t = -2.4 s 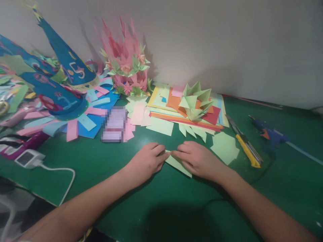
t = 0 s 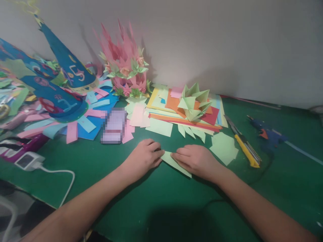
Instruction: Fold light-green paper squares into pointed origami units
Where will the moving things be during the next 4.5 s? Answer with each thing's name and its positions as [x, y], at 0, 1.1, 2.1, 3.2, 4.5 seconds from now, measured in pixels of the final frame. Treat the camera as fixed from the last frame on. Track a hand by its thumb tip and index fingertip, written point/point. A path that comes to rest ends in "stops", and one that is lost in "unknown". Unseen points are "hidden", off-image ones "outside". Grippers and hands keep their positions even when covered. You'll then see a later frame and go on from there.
light-green folded paper: [176, 164] [175, 162] [170, 149] [170, 146] [171, 146]
left hand: [163, 156]/[163, 155] [164, 157]/[159, 158] [164, 161]/[166, 164] [168, 161]/[168, 159] [170, 164]/[169, 159]
right hand: [176, 158]/[174, 157] [181, 156]/[175, 153] [174, 163]/[172, 164] [172, 156]/[174, 160] [176, 160]/[172, 160]

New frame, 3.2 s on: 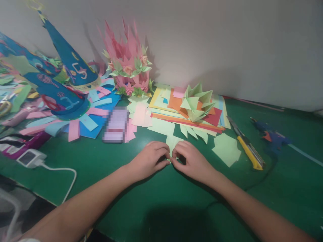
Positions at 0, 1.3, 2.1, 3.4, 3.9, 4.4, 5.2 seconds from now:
right hand: [174, 157]/[176, 160] [178, 161]/[174, 161] [176, 160]/[172, 161] [172, 154]/[172, 154] [172, 153]/[174, 153] [171, 153]/[172, 155] [171, 153]/[171, 156]

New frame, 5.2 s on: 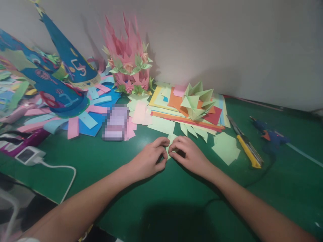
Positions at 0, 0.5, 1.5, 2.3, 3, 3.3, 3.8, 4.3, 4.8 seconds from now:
light-green folded paper: [170, 145] [169, 145] [169, 146] [169, 145] [170, 144] [170, 146] [170, 145] [174, 150] [172, 149]
left hand: [165, 160]/[167, 162] [164, 160]/[167, 163] [163, 158]/[166, 159] [165, 160]/[166, 161] [166, 161]/[168, 164] [164, 164]/[168, 167] [164, 163]/[167, 167] [169, 175]/[176, 173] [174, 173]/[181, 168]
right hand: [171, 152]/[170, 154] [170, 153]/[170, 154] [166, 161]/[169, 156] [166, 152]/[171, 155] [167, 153]/[170, 153] [168, 152]/[170, 153] [170, 149]/[176, 151] [186, 139]/[186, 141] [180, 146]/[180, 143]

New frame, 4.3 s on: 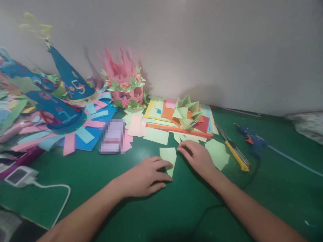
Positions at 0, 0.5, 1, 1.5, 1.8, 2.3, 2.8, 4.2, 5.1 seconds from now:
light-green folded paper: [169, 159] [167, 158] [167, 158] [169, 162] [169, 163] stops
left hand: [165, 185]/[172, 182] [170, 182]/[176, 177] [168, 180]/[177, 178] [168, 182]/[177, 177] [168, 183]/[177, 177] [167, 182]/[177, 178] [167, 182]/[176, 178] [162, 168]/[164, 167] [165, 168]/[168, 157]
right hand: [179, 147]/[179, 150] [174, 155]/[174, 152] [174, 152]/[172, 148] [172, 152]/[170, 152] [171, 153]/[168, 156] [171, 156]/[167, 158] [172, 156]/[167, 159] [172, 156]/[167, 159] [179, 154]/[170, 155]

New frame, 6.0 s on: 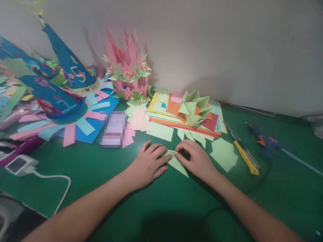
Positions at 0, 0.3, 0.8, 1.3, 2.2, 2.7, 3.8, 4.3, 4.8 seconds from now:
left hand: [167, 166]/[173, 158] [166, 166]/[173, 159] [167, 166]/[172, 160] [167, 167]/[171, 160] [167, 166]/[171, 156] [167, 166]/[171, 157] [167, 166]/[171, 155] [168, 165]/[171, 156] [167, 165]/[168, 153]
right hand: [177, 153]/[178, 155] [177, 153]/[176, 153] [176, 152]/[176, 156] [178, 152]/[177, 154] [176, 156]/[175, 158] [178, 158]/[174, 158] [177, 159]/[175, 160] [181, 160]/[179, 161] [182, 160]/[181, 163]

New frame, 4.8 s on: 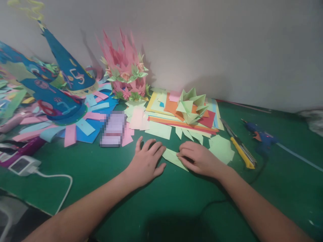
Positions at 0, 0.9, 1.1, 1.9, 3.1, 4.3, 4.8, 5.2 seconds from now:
light-green folded paper: [174, 159] [170, 153] [170, 154] [168, 151] [169, 151] stops
left hand: [166, 162]/[166, 151] [166, 164]/[165, 167] [162, 161]/[166, 166] [163, 160]/[166, 159] [166, 164]/[166, 166] [163, 163]/[170, 161] [164, 163]/[171, 161] [167, 165]/[167, 165]
right hand: [180, 157]/[179, 160] [172, 165]/[167, 151] [174, 163]/[172, 158] [171, 159]/[171, 161] [171, 166]/[169, 167] [178, 162]/[175, 164] [177, 162]/[172, 161] [173, 162]/[171, 162]

